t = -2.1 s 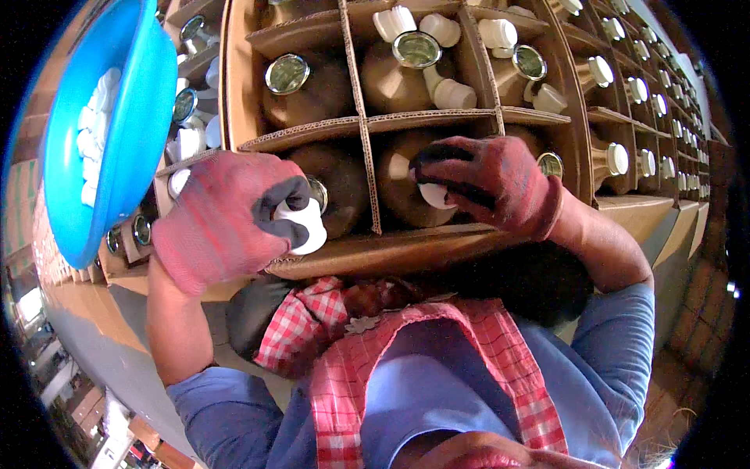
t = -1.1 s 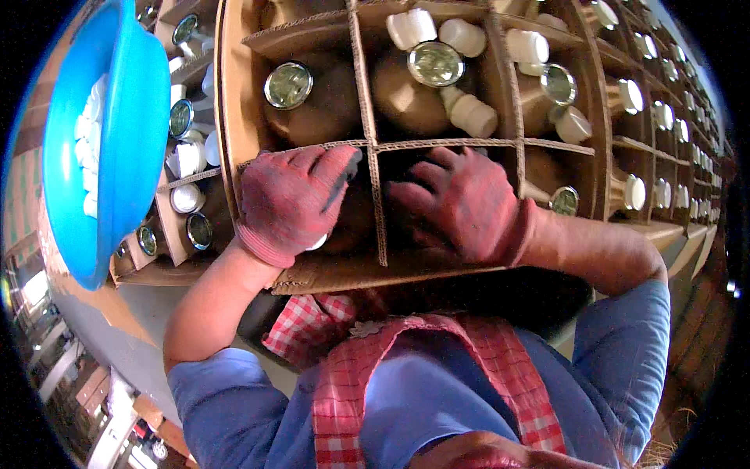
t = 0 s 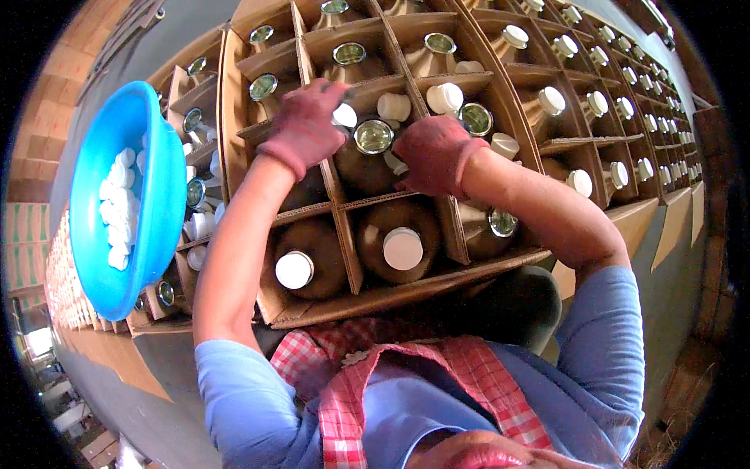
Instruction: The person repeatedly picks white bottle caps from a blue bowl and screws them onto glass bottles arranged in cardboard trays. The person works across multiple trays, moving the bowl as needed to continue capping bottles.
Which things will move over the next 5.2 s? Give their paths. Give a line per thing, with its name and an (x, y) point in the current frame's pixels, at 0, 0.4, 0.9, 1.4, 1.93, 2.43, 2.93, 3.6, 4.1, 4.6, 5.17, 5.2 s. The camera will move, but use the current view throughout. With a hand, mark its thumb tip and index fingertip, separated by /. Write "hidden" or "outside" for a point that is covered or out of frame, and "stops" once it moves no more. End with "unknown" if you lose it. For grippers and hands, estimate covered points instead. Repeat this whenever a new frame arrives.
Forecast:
white bottle cap: (343, 116) (277, 163) (280, 157) (283, 151) (287, 144) stops
white bottle cap: (398, 164) (420, 164) (384, 99) (351, 48) (372, 35) stops
white bottle cap: (394, 107) (394, 107) (394, 107) (394, 107) (391, 119) (388, 132) hidden hidden (406, 120) stops
white bottle cap: (444, 98) (444, 98) (444, 98) (444, 98) (480, 162) (510, 231) (518, 216) (530, 194) stops
white bottle cap: (504, 145) (504, 145) (504, 145) (504, 145) (504, 145) (504, 145) (504, 145) (500, 158) (525, 153) hidden hidden hidden
left hand: (337, 120)/(348, 89) (285, 163)/(286, 131) (305, 157)/(301, 140) (307, 159)/(298, 128) (404, 108)/(396, 86) (397, 138)/(396, 109) (408, 144)/(394, 127) (413, 154)/(391, 145) (179, 152)/(159, 123) (181, 242)/(161, 214) (180, 237)/(154, 222) (183, 240)/(158, 223)
right hand: (405, 186)/(415, 161) (417, 156)/(416, 135) (340, 59)/(344, 25) (354, 51)/(359, 17) (437, 104)/(441, 87) (502, 249)/(495, 217) (487, 262)/(478, 229) (503, 179)/(503, 140) (525, 168)/(533, 137) (528, 186)/(535, 166) stops

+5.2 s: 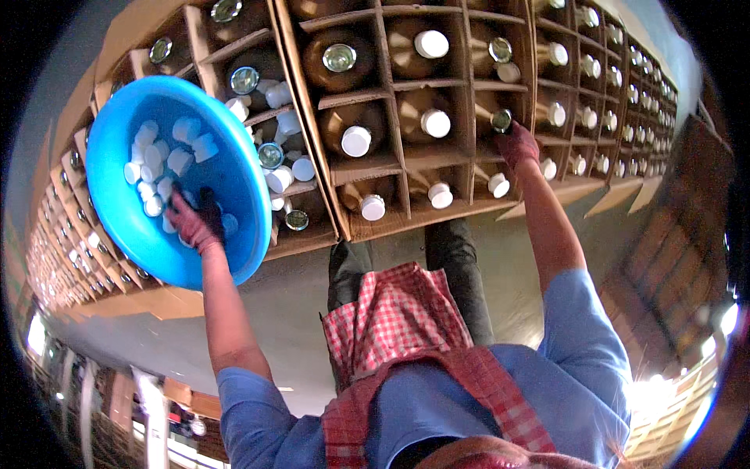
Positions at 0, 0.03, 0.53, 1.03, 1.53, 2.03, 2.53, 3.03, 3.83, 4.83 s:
white bottle cap: (507, 73) (507, 73) (507, 73) (507, 73) (507, 73) (507, 73) (507, 73) (501, 75) hidden (506, 51)
white bottle cap: hidden hidden (166, 209) (330, 104) (354, 61) (336, 56) hidden hidden hidden (335, 61)
white bottle cap: hidden hidden (196, 202) (363, 113) (431, 58) (455, 27) (477, 1) outside stops
left hand: (204, 189)/(171, 185) (208, 190)/(176, 184) (174, 195)/(153, 192) (315, 107)/(302, 91) (358, 80)/(328, 50) (344, 81)/(314, 47) (334, 76)/(308, 47) (327, 48)/(313, 45) (341, 52)/(333, 59) (170, 130)/(160, 129)
right hand: (495, 140)/(508, 127) (496, 140)/(508, 127) (502, 140)/(510, 121) (480, 108)/(490, 90) (418, 78)/(425, 45) outside outside (493, 75)/(501, 74) (479, 66)/(481, 43) (507, 28)/(489, 31)

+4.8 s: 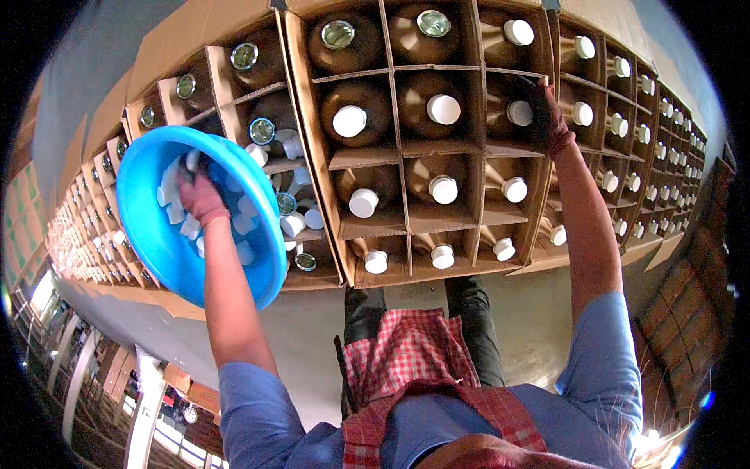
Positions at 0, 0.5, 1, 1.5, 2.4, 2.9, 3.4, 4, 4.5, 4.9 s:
blue plastic bowl: (199, 218) (199, 218) (199, 218) (199, 218) (219, 210) (156, 268) (106, 255) stops
white bottle cap: hidden (386, 74) hidden hidden (339, 31) stops
white bottle cap: hidden (420, 56) hidden hidden (446, 22) stops
white bottle cap: hidden hidden hidden hidden hidden hidden hidden (225, 180) (181, 158) (179, 160)
white bottle cap: hidden hidden hidden hidden hidden hidden hidden hidden (314, 180) (291, 60)
left hand: (199, 161)/(190, 156) (416, 88)/(407, 34) (365, 29)/(359, 23) (377, 14)/(361, 14) (213, 270)/(217, 262) (186, 314)/(187, 306) (170, 267)/(165, 258) (247, 206)/(252, 190) (197, 167)/(181, 146) (204, 166)/(180, 142)
right hand: (534, 81)/(516, 82) (432, 45)/(426, 33) (425, 19)/(429, 1) (433, 11)/outside (298, 192)/(312, 162) (280, 248)/(287, 234) (312, 174)/(332, 157) (304, 183)/(326, 160) (303, 194)/(312, 169) (280, 77)/(297, 46)

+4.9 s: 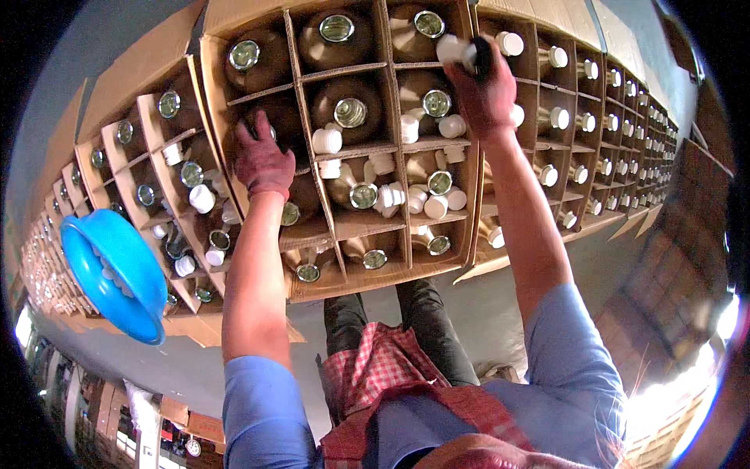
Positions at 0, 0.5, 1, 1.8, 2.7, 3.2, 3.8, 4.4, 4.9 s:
white bottle cap: (455, 50) (443, 36) (433, 23) hidden hidden hidden hidden hidden hidden
white bottle cap: (327, 141) (327, 141) (295, 99) (254, 46) (244, 53) stops
white bottle cap: (381, 163) (381, 163) (381, 163) hidden hidden (389, 169) (367, 105) (340, 33) hidden
white bottle cap: (391, 195) (391, 195) (391, 195) (391, 195) (391, 195) (391, 195) (391, 195) (391, 195) (375, 200)
left hand: (284, 147)/(258, 113) (285, 140)/(258, 106) (334, 141)/(322, 133) (266, 45)/(236, 24) (384, 189)/(378, 168) (394, 185)/(384, 148) (357, 30)/outside (379, 144)/(374, 118) (374, 224)/(362, 186)
right hand: (450, 63)/(473, 42) (413, 25)/outside (403, 138)/(403, 121) (325, 121)/(325, 108) (448, 129)/(451, 130) (432, 109)/(459, 94) (411, 101)/(411, 79) (452, 165)/(454, 144) (459, 165)/(455, 154)

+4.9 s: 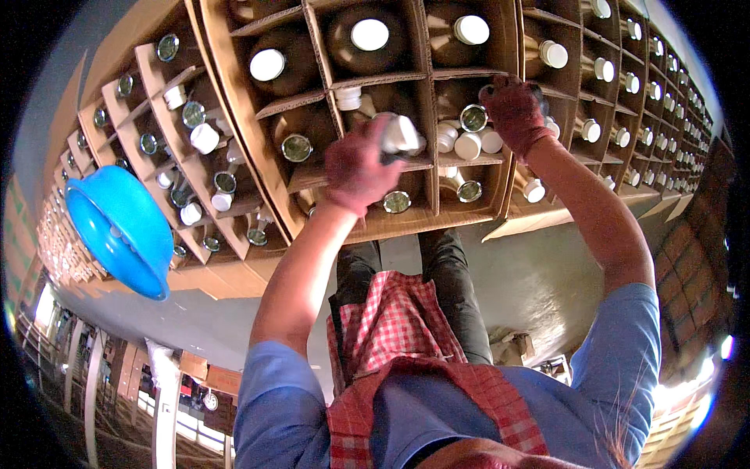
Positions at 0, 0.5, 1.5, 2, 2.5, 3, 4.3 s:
white bottle cap: (401, 134) (303, 149) (295, 147) stops
white bottle cap: hidden (472, 146) (398, 206) stops
white bottle cap: (413, 142) (413, 142) (409, 141) (407, 152) (398, 141) (387, 127) (387, 127)
left hand: (399, 162)/(387, 118) (313, 161)/(289, 128) (348, 203)/(335, 182) (344, 221)/(327, 195) (348, 211)/(332, 187) (349, 191)/(331, 172) (467, 161)/(454, 126)
right hand: (497, 106)/(493, 94) (471, 171)/(474, 126) (406, 162)/(421, 130) (406, 156)/(422, 127) (363, 142)/(368, 120) (439, 143)/(452, 120) (467, 168)/(489, 158)

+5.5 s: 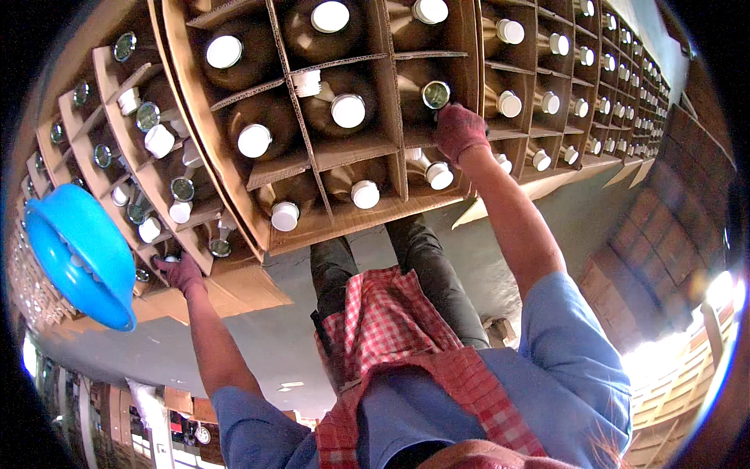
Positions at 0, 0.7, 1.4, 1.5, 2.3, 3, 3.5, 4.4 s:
white bottle cap: hidden (454, 109) hidden hidden (444, 91) (444, 91) (444, 91) hidden
white bottle cap: (307, 83) (299, 105) (291, 129) (254, 174) (116, 287) (219, 325) (142, 282) hidden
white bottle cap: (415, 156) (415, 156) (415, 156) (415, 156) hidden hidden (245, 259) hidden
left hand: (183, 243)/(152, 256) (316, 105)/(323, 88) (307, 152)/(279, 105) (276, 189)/(236, 158) (113, 285)/(110, 282) (217, 326)/(207, 319) (152, 276)/(136, 276) (141, 257)/(129, 249)
right hand: (434, 130)/(444, 114) (453, 107)/(464, 92) (426, 109)/(437, 85) (420, 113)/(426, 84) (457, 162)/(458, 155) (424, 142)/(431, 130) (262, 257)/(258, 234) (162, 262)/(160, 249)

